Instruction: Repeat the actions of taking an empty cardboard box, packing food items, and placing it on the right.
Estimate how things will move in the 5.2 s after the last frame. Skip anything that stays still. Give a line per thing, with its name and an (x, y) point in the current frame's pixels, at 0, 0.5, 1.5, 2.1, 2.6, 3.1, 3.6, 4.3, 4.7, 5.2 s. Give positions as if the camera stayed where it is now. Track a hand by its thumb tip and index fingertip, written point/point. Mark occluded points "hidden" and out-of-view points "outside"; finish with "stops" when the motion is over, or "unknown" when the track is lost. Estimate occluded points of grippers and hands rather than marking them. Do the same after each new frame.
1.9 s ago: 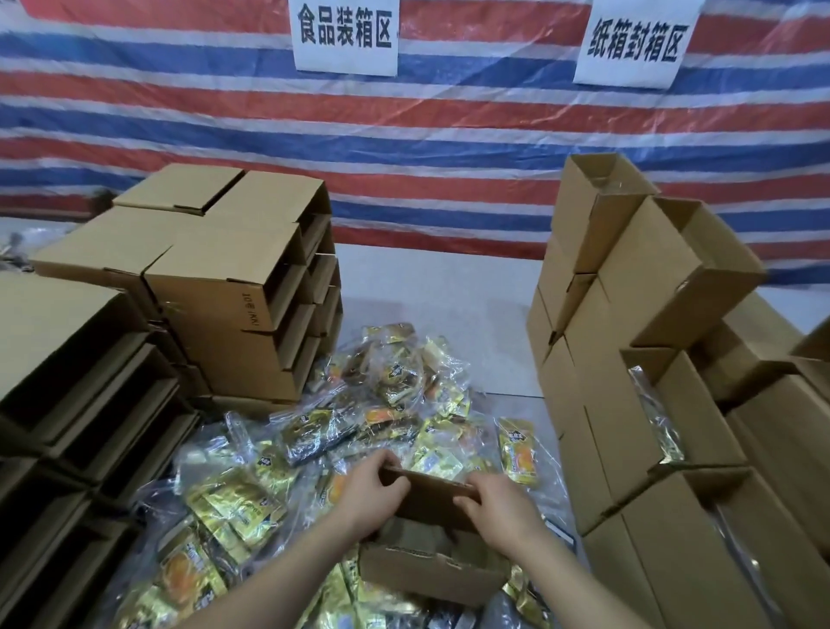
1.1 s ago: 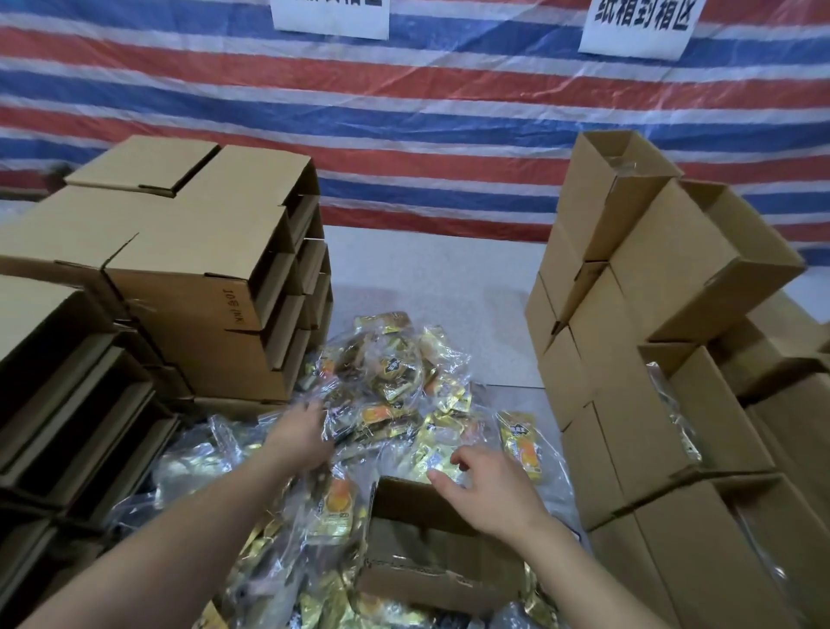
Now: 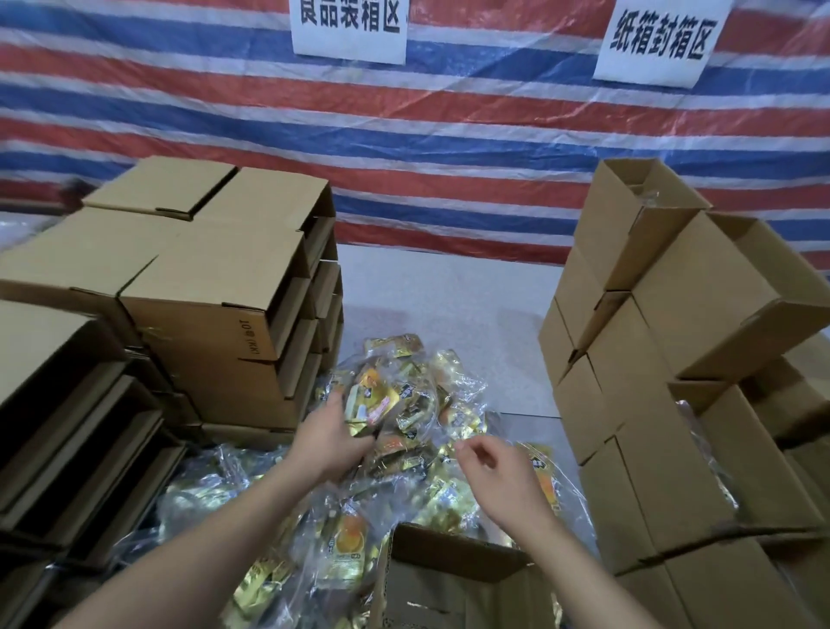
small open cardboard box: (460, 586) (460, 586) (459, 620) (466, 620) outside outside outside outside stops
clear bag of black and gold snack packets: (371, 399) (483, 387) (456, 594) (427, 606) (432, 621) (437, 626) outside stops
clear bag of gold snack packets: (259, 584) (259, 584) (259, 584) (259, 584) (259, 584) (259, 584) (259, 584) (241, 604) (244, 600) (279, 539)
left hand: (374, 438)/(354, 394) (501, 403)/(488, 392) (407, 513)/(413, 538) (414, 518)/(415, 546) (427, 534)/(426, 558) (427, 531)/(430, 550) (430, 530)/(431, 547) (209, 622)/(275, 527) (242, 620)/(270, 529) (308, 504)/(291, 486)
right hand: (450, 441)/(450, 456) (476, 376)/(434, 365) (445, 614)/(427, 554) (422, 626)/(412, 582) (419, 617)/outside (442, 596)/(451, 627) (468, 530)/(471, 544) (473, 528)/(490, 568) (462, 561)/(450, 561) (477, 513)/(454, 512)

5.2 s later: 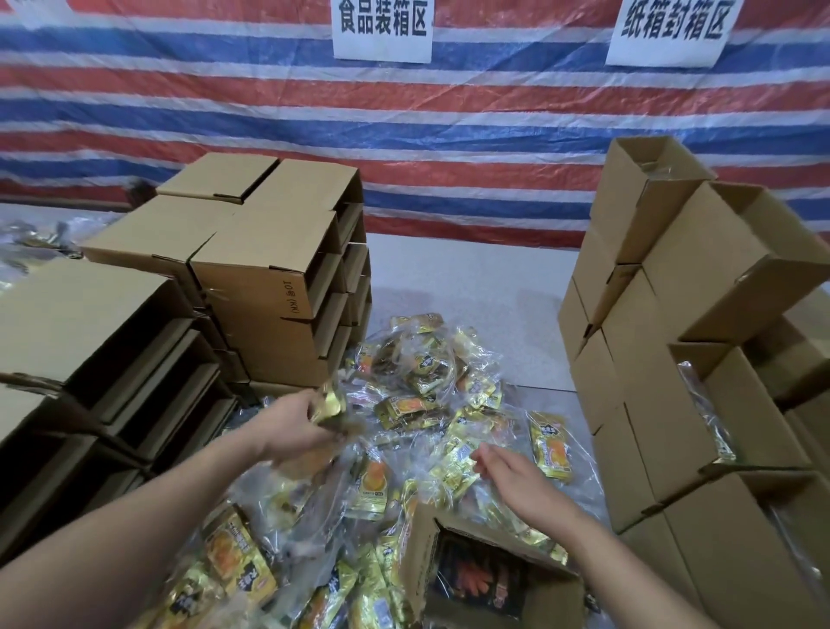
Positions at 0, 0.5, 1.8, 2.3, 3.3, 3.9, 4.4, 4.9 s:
small open cardboard box: (490, 576) (490, 576) (500, 565) (483, 552) (494, 555) stops
clear bag of gold snack packets: (318, 434) (477, 344) (585, 420) (478, 531) (469, 555) (450, 552) (478, 553) (475, 551)
left hand: (340, 435)/(326, 422) (509, 295)/(496, 341) (467, 489)/(462, 507) (457, 465)/(458, 490) (461, 479)/(457, 505) (461, 478)/(452, 510) (457, 477)/(455, 504) (461, 463)/(461, 490)
right hand: (480, 440)/(465, 451) (496, 311)/(475, 301) (554, 456)/(582, 382) (473, 568)/(465, 486) (470, 557)/(491, 576) (437, 528)/(436, 559) (513, 503)/(503, 468) (502, 512)/(494, 512)

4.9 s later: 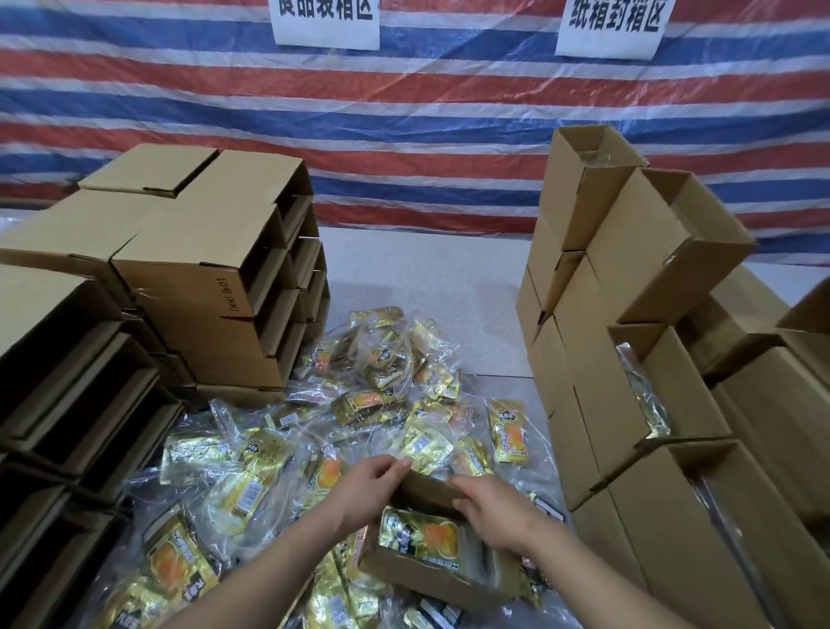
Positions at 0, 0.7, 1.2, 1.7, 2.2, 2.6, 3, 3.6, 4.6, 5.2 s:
small open cardboard box: (438, 545) (523, 394) (719, 343) (733, 345) (711, 347) (714, 349) (697, 336) stops
clear bag of gold snack packets: (425, 539) (528, 402) (728, 337) (744, 337) (722, 332) (721, 329) (719, 326) hidden hidden hidden
small open cardboard box: (200, 255) (200, 255) (200, 255) (200, 255) (200, 255) (200, 255) (200, 255) (200, 255) (258, 260) (254, 260)
left hand: (410, 455)/(412, 481) (504, 359)/(466, 334) (704, 294)/(682, 301) (727, 295)/(710, 306) (699, 292)/(678, 300) (710, 266)/(664, 280) (658, 258)/(623, 270) (438, 228)/(445, 246) (218, 273)/(176, 217) (257, 280)/(243, 231)
right hand: (452, 499)/(446, 500) (565, 375)/(564, 355) (790, 300)/(771, 284) (807, 303)/(792, 289) (784, 302)/(766, 297) (771, 280)/(772, 282) (795, 258)/(806, 258) (503, 181)/(502, 211) (225, 239)/(235, 237) (238, 244)/(246, 239)

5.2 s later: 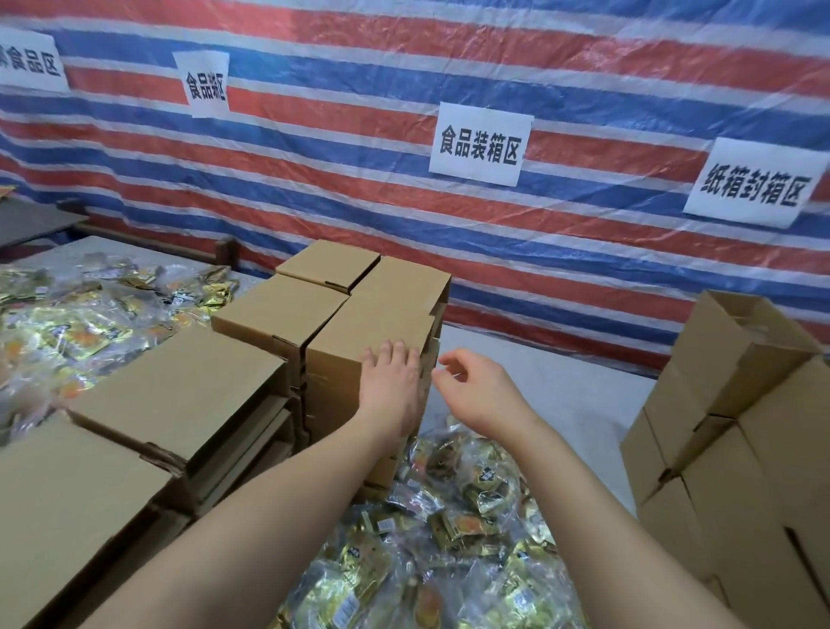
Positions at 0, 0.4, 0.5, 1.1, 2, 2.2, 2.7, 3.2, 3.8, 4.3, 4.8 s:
small open cardboard box: (370, 344) (393, 355) (415, 356) (541, 553) outside outside outside outside outside outside outside
clear bag of gold snack packets: (464, 529) (464, 529) (464, 529) (464, 529) (464, 529) (464, 529) (464, 529) (479, 529) (482, 547) (500, 476) (604, 425)
left hand: (414, 387)/(411, 340) (400, 349)/(411, 313) (408, 337)/(422, 307) (521, 476)/(544, 486) outside outside (531, 627)/outside (488, 549)/(479, 514) (474, 559)/(465, 523) (511, 499)/(502, 480) (630, 443)/(632, 417)
right hand: (434, 367)/(434, 359) (471, 337)/(472, 322) (483, 338)/(489, 305) (592, 515)/(597, 518) outside outside outside outside outside (587, 540)/(579, 525) (673, 471)/(596, 471)

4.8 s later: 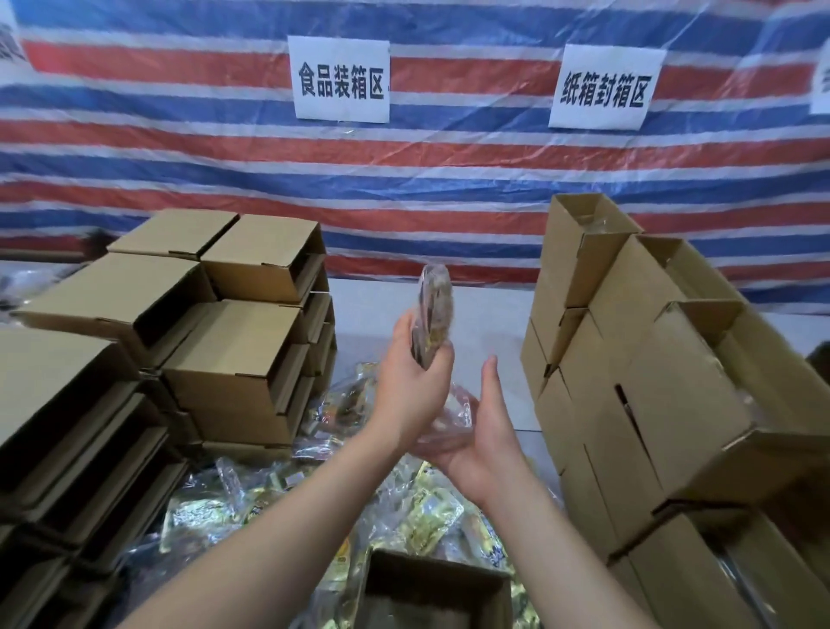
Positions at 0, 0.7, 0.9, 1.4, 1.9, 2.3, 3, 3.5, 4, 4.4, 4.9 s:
small open cardboard box: (434, 594) (434, 594) (434, 594) (427, 624) (434, 619) (438, 624) (436, 615) (438, 609) (443, 613) stops
clear bag of gold snack packets: (433, 331) (473, 457) (474, 494) (415, 622) (404, 623) (407, 628) (397, 620) outside stops
clear bag of gold snack packets: hidden (342, 495) (342, 495) (342, 495) (342, 495) (342, 495) (342, 495) (342, 495) (363, 485) (368, 488) (383, 454)
left hand: (448, 340)/(444, 316) (497, 522)/(497, 478) (428, 540)/(425, 479) (394, 543)/(404, 556) (398, 543)/(404, 558) (397, 546)/(404, 563) (398, 546)/(404, 557) (402, 540)/(406, 553) (376, 494)/(356, 464) (359, 512)/(349, 487) (388, 472)/(359, 446)
right hand: (484, 356)/(436, 376) (477, 487)/(471, 450) (479, 530)/(478, 486) (420, 621)/(439, 563) (416, 618)/(421, 599) (438, 622)/outside (393, 602)/(396, 611) (436, 521)/(449, 539) (436, 537)/(444, 537) (458, 538)/(459, 524) (471, 474)/(462, 519)

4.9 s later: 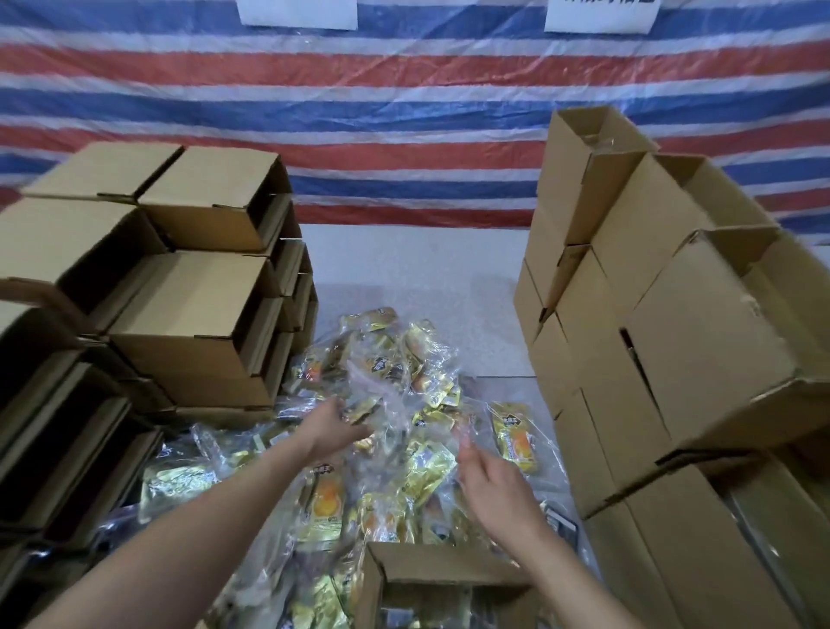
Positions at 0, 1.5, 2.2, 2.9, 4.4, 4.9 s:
small open cardboard box: (447, 590) (448, 627) (445, 600) (470, 617) stops
clear bag of gold snack packets: (370, 412) (505, 580) (406, 590) (435, 605) (437, 596) (460, 606)
left hand: (375, 430)/(344, 404) (402, 544)/(406, 547) (400, 519)/(404, 543) (429, 540)/(422, 555) (428, 530)/(420, 557) (428, 529)/(426, 556)
right hand: (463, 435)/(455, 479) (458, 576)/(438, 568) (396, 621)/(386, 554) (418, 620)/outside (453, 587)/(454, 619) (476, 552)/(461, 514)

